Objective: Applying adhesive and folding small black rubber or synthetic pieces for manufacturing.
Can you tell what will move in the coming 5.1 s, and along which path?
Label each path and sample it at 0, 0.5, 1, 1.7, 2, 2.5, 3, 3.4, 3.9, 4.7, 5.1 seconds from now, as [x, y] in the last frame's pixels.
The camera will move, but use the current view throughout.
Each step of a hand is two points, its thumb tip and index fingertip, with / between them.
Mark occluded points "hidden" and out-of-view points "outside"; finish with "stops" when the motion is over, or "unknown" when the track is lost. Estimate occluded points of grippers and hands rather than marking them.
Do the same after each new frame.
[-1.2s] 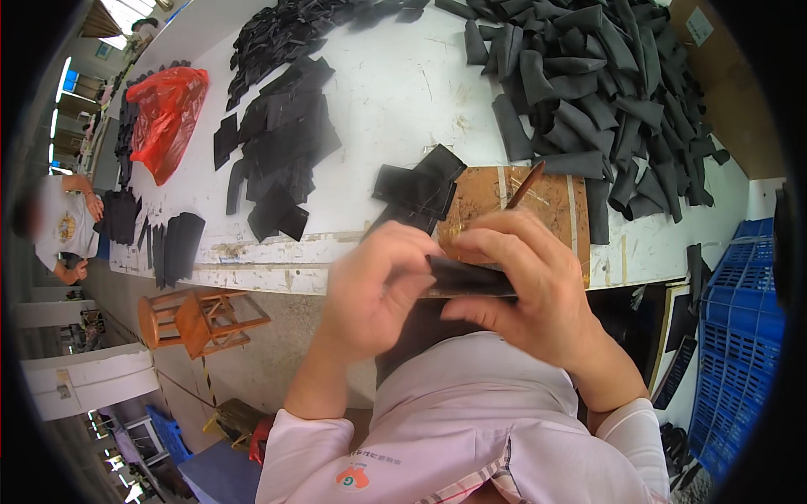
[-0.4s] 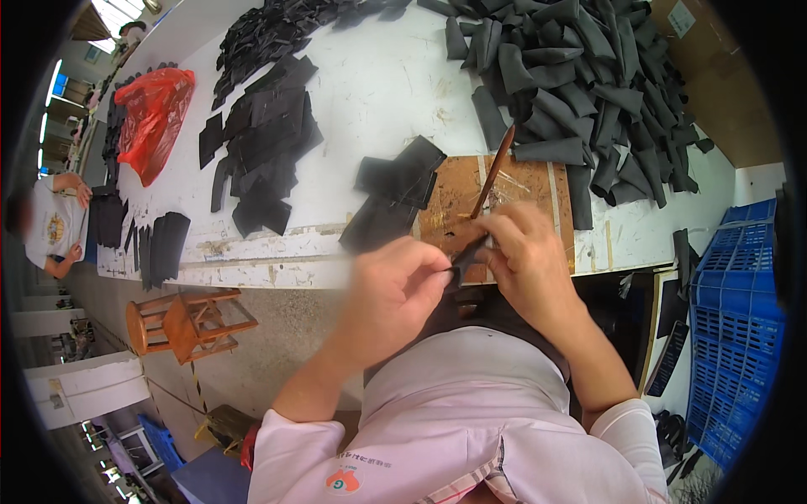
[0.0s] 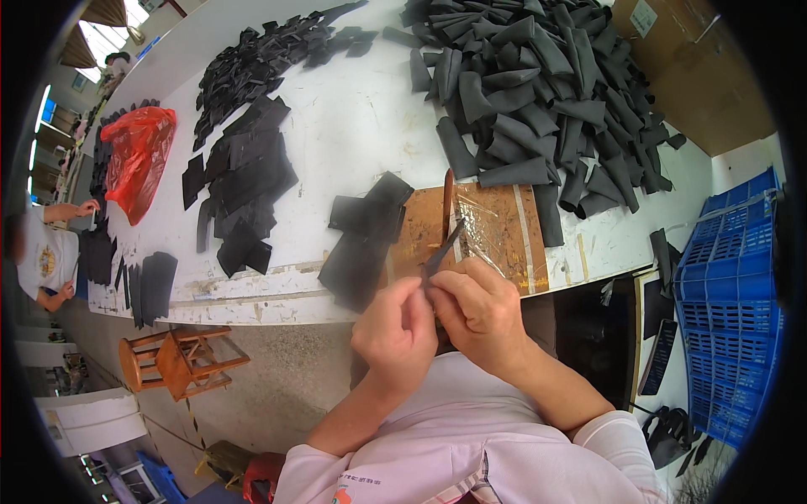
black rubber sleeve piece: [440, 253] [438, 262] [416, 251] [441, 269] [437, 252] [432, 198] [437, 202] [438, 213] [443, 227] [447, 213] [453, 205]
left hand: [416, 289]/[411, 283] [419, 299]/[398, 283] [418, 285]/[410, 262] [437, 288]/[433, 273] [420, 258]/[404, 249] [394, 188]/[423, 152] [429, 179]/[432, 177] [406, 197]/[436, 165] [421, 227]/[418, 199] [426, 213]/[421, 200] [481, 215]/[469, 206]
right hand: [435, 299]/[441, 282] [446, 297]/[447, 281] [446, 295]/[448, 293] [447, 273]/[454, 270] [452, 254]/[466, 257] [454, 162]/[461, 201] [451, 168]/[456, 204] [440, 177]/[447, 209] [445, 199]/[452, 224] [450, 247]/[471, 230] [444, 240]/[453, 225]

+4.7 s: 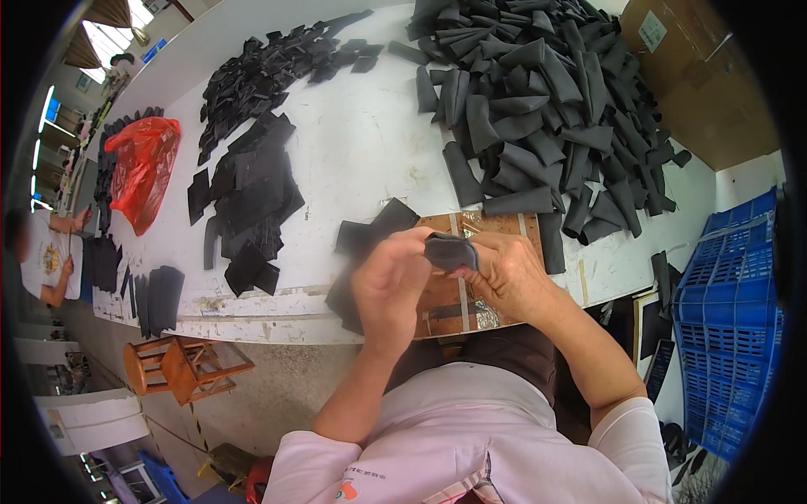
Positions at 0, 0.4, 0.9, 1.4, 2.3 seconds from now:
black rubber sleeve piece: [450, 252] [456, 245] [463, 261] [418, 262] [348, 197]
left hand: [429, 258]/[425, 244] [483, 260]/[472, 252] [460, 259]/[461, 237] [373, 256]/[388, 248] [337, 193]/[330, 190]
right hand: [453, 281]/[473, 265] [447, 277]/[456, 262] [447, 278]/[454, 263] [441, 285]/[469, 275] [440, 310]/[451, 303]

